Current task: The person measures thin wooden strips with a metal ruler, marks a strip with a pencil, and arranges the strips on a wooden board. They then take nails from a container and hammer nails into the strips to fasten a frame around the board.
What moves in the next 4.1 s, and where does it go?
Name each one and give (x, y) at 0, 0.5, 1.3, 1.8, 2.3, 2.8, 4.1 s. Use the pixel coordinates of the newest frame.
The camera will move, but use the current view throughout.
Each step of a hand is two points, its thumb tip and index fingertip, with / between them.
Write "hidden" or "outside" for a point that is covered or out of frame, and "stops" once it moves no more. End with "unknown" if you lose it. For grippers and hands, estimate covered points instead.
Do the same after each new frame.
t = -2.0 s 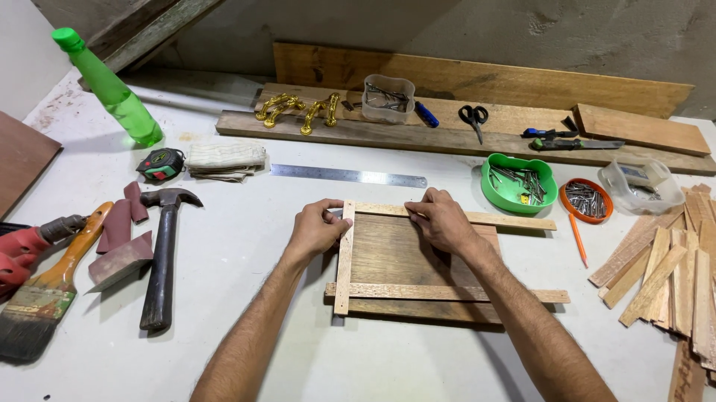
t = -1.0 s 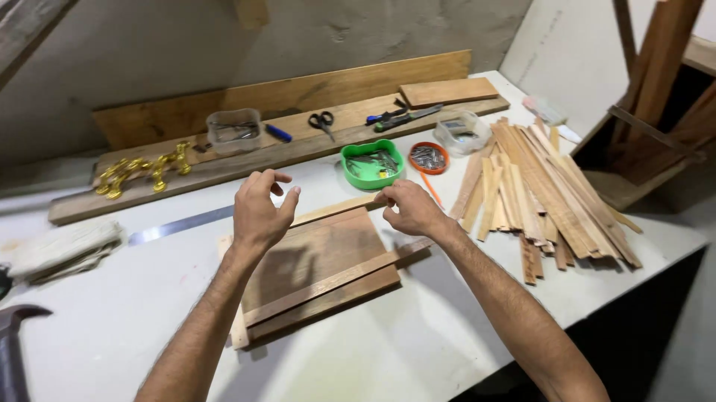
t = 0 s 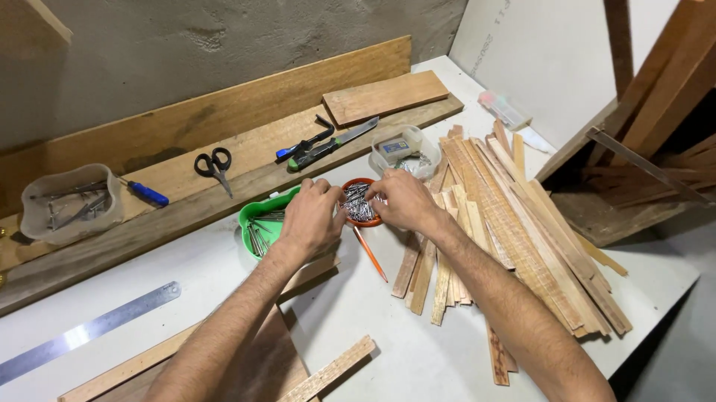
small metal nail: hidden hidden (360, 235) (234, 373) outside outside outside
left hand: (345, 214)/(340, 203) (342, 212)/(339, 203) (356, 261)/(349, 251) outside/(218, 384) outside outside outside
right hand: (372, 203)/(369, 198) (369, 199)/(369, 198) (365, 243)/(371, 242) (246, 352)/(252, 360) outside outside outside

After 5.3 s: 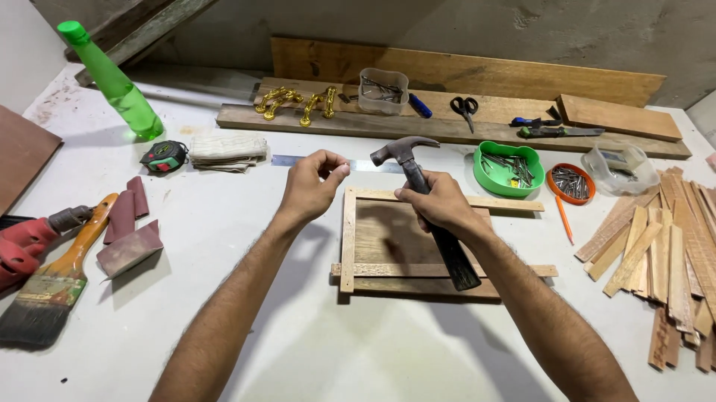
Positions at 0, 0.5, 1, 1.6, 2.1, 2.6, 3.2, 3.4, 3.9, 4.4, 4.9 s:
claw hammer with black handle: (432, 210) (412, 202) (414, 205) (411, 206) (413, 208) (410, 208) (409, 208) (407, 208) stops
long thin wooden strip: (468, 201) (468, 201) (468, 201) (468, 201) (453, 207) stops
left hand: (349, 168)/(346, 167) (344, 186)/(344, 189) (348, 192)/(347, 194) (341, 187)/(344, 189) (337, 218)/(339, 218) (351, 222)/(349, 220) (351, 219)/(350, 220) (352, 221)/(350, 221) (349, 221)/(348, 221) (346, 193)/(346, 194) (348, 195)/(347, 197)
right hand: (398, 193)/(407, 197) (383, 191)/(391, 191) (386, 194)/(393, 196) (384, 195)/(392, 198) (384, 197)/(392, 199) (378, 199)/(389, 199) stops

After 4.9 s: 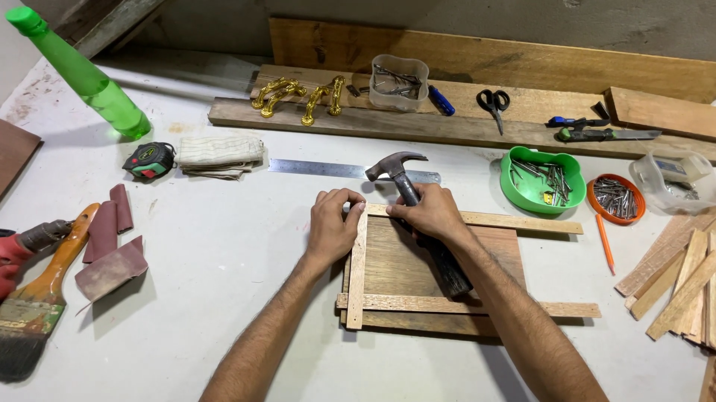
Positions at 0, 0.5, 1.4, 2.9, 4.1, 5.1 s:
claw hammer with black handle: (423, 222) (422, 224) (437, 241) (437, 233) stops
right hand: (390, 211)/(402, 210) (390, 205)/(400, 211) (404, 228)/(402, 189) (405, 218)/(413, 205) (411, 222)/(421, 219) (408, 208)/(408, 196)

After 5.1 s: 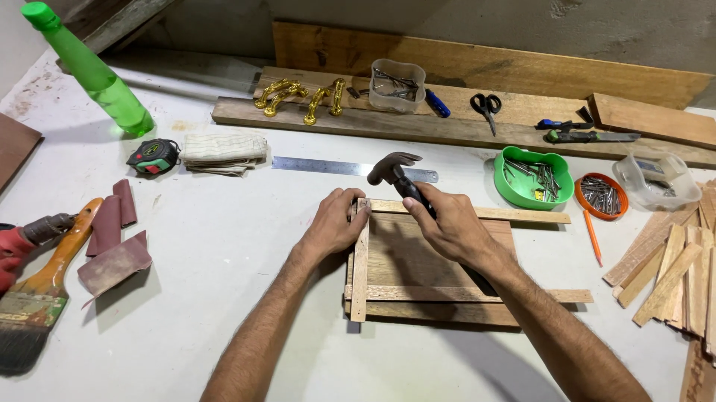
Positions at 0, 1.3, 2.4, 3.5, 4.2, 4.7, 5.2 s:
claw hammer with black handle: (440, 223) (420, 241) (438, 225) (452, 193) (452, 193) (451, 187) (442, 205)
long thin wooden strip: (477, 212) (477, 212) (477, 212) (466, 226) stops
left hand: (367, 207)/(362, 197) (373, 217)/(364, 199) (368, 216)/(360, 200) (359, 221)/(352, 201) (362, 230)/(358, 203) stops
right hand: (409, 202)/(408, 190) (397, 226)/(396, 211) (410, 205)/(412, 194) (431, 224)/(431, 210) (431, 223)/(431, 210) (436, 193)/(439, 168) (423, 199)/(418, 172)

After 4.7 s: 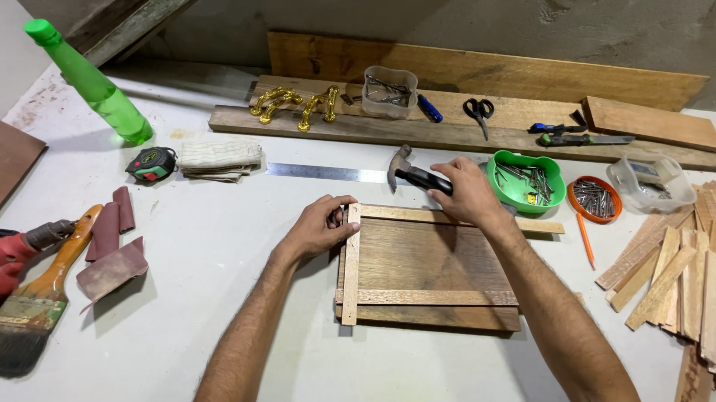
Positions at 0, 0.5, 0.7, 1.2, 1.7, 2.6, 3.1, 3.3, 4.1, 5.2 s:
claw hammer with black handle: (445, 186) (435, 202) (415, 228) (420, 235) (416, 241) (441, 190) (440, 188) (440, 188) (440, 188) (437, 182)
short wooden strip: (351, 264) (353, 262) (354, 262) (355, 261) (354, 261) (351, 264) (347, 255) (345, 248) (307, 240) (302, 224)
long thin wooden strip: (456, 298) (456, 298) (456, 298) (456, 298) (456, 298) (456, 298) (456, 298) (444, 292) (408, 278) (410, 278)
rectangular brown wooden board: (426, 270) (426, 270) (426, 270) (426, 270) (426, 270) (426, 270) (426, 270) (423, 262) (387, 249) (384, 249)
left hand: (359, 228)/(354, 205) (360, 225)/(354, 202) (360, 227)/(355, 202) (360, 224)/(354, 199) (362, 228)/(357, 202) (359, 229)/(353, 204) (352, 212)/(344, 198) (345, 216)/(337, 199) (307, 207)/(304, 192) (384, 179)/(372, 175)
right hand: (431, 192)/(434, 168) (416, 198)/(412, 172) (401, 227)/(389, 197) (401, 227)/(388, 202) (397, 235)/(382, 206) (428, 191)/(424, 174) (493, 241)/(513, 240) (489, 259)/(502, 244) (449, 246)/(461, 231) (428, 188)/(427, 176)

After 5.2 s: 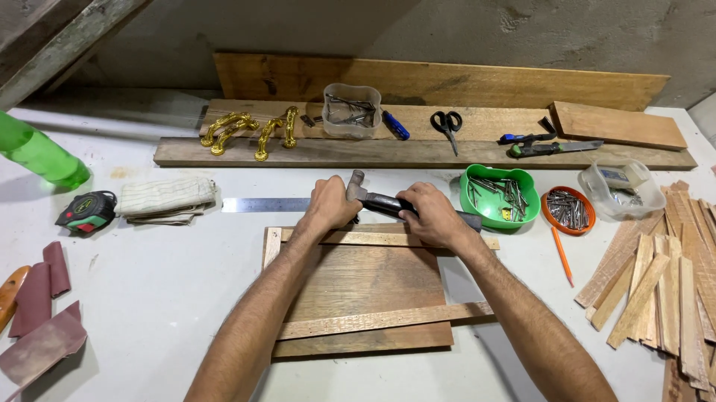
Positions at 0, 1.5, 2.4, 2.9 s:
claw hammer with black handle: (409, 209) (376, 184) stops
short wooden strip: (270, 262) (278, 284) stops
long thin wooden strip: (386, 319) (386, 319) (392, 319) (399, 326)
left hand: (355, 205)/(342, 201) (283, 244)/(269, 226) (267, 313)/(265, 279) (273, 308)/(268, 285)
right hand: (401, 213)/(399, 200) (385, 237)/(381, 225) (361, 330)/(348, 296) (368, 335)/(357, 318)

